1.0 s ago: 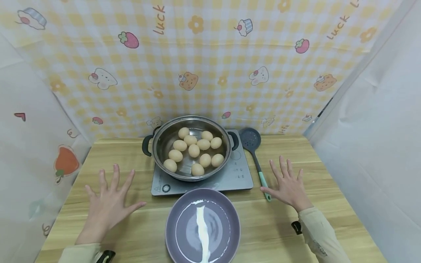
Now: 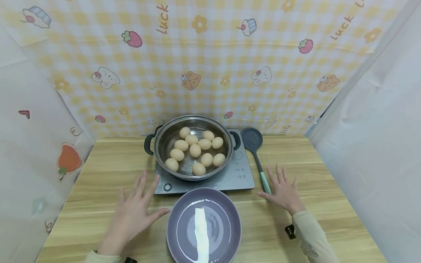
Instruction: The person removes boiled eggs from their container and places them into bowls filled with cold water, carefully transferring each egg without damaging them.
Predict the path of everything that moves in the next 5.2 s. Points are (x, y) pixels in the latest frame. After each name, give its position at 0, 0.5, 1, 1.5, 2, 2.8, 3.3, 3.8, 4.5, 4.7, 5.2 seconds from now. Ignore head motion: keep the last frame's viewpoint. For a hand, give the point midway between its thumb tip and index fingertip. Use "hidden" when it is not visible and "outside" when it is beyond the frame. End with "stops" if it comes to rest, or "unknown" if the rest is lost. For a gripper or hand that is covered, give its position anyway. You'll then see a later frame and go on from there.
gray slotted spoon with mint handle: (257, 156) (257, 156) (257, 156) (257, 156) (256, 156) (259, 156) (263, 154) (273, 150) (264, 148) (255, 149) (236, 157)
left hand: (160, 193) (176, 202) (178, 207) (175, 205) stops
right hand: (262, 181) (258, 183) (259, 182) (261, 184) (265, 185) (267, 181) (274, 178) (287, 174) (287, 177) (281, 179) (266, 183)

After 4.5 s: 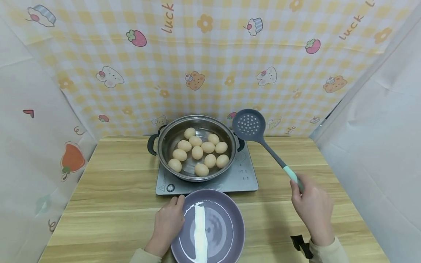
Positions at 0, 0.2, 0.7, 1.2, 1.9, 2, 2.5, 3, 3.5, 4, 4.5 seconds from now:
gray slotted spoon with mint handle: (270, 150) (260, 151) (241, 159) (233, 164) (228, 169) (227, 169) (223, 174) (220, 173) (221, 174) (224, 173) (236, 172)
boiled egg: (201, 169) (201, 169) (201, 169) (201, 169) (201, 169) (201, 169) (200, 173) (196, 172) (192, 170) (196, 168) (206, 165)
right hand: (293, 180) (287, 182) (271, 186) (263, 184) (258, 184) (258, 185) (256, 188) (251, 189) (250, 191) (253, 188) (269, 192)

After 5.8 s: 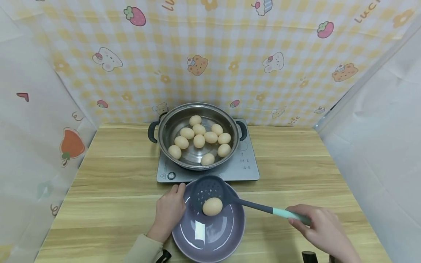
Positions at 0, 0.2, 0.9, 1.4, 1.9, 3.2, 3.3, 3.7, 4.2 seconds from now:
gray slotted spoon with mint handle: (245, 203) (242, 204) (239, 202) (241, 196) (243, 189) (229, 158) (228, 161) stops
boiled egg: (212, 207) (211, 210) (211, 209) (216, 217) stops
right hand: (286, 219) (282, 219) (276, 217) (278, 211) (282, 207) (260, 179) stops

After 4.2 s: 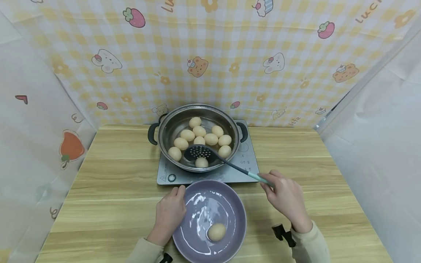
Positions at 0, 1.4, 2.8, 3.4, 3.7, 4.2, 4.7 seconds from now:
gray slotted spoon with mint handle: (227, 162) (226, 165) (251, 188) (250, 205) (252, 208) (253, 212) (253, 213)
boiled egg: (202, 163) (193, 157) (211, 183) (213, 212) (217, 217) (221, 225) (225, 237)
right hand: (259, 181) (256, 181) (293, 208) (293, 220) (294, 220) (296, 222) (296, 223)

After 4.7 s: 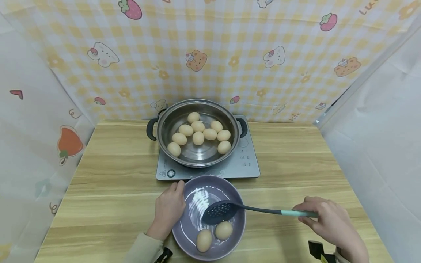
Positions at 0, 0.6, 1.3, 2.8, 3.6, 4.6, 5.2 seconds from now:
gray slotted spoon with mint handle: (252, 209) (250, 202) (228, 161) (208, 159) (211, 161) (237, 161) (251, 179)
boiled egg: (174, 149) (174, 149) (174, 149) (181, 155) (187, 154) (203, 151) (213, 176)
right hand: (295, 219) (296, 212) (263, 186) (238, 184) (242, 184) (272, 185) (293, 200)

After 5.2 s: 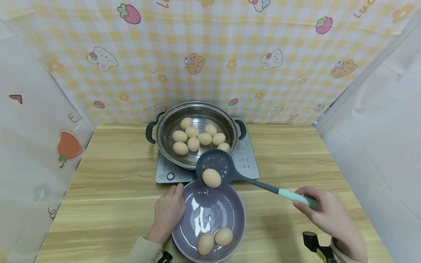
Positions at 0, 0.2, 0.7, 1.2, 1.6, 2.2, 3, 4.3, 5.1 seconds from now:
gray slotted spoon with mint handle: (250, 180) (253, 189) (254, 198) (253, 198) (252, 200) (254, 198) (242, 153) (216, 162) (217, 164)
boiled egg: (212, 178) (215, 193) (220, 207) (222, 209) stops
boiled egg: (180, 148) (180, 148) (180, 148) (180, 148) (180, 148) (180, 148) (180, 148) (185, 159) (185, 155)
right hand: (292, 201) (299, 207) (300, 210) (297, 208) (297, 208) (300, 207) (276, 182) (247, 184) (248, 186)

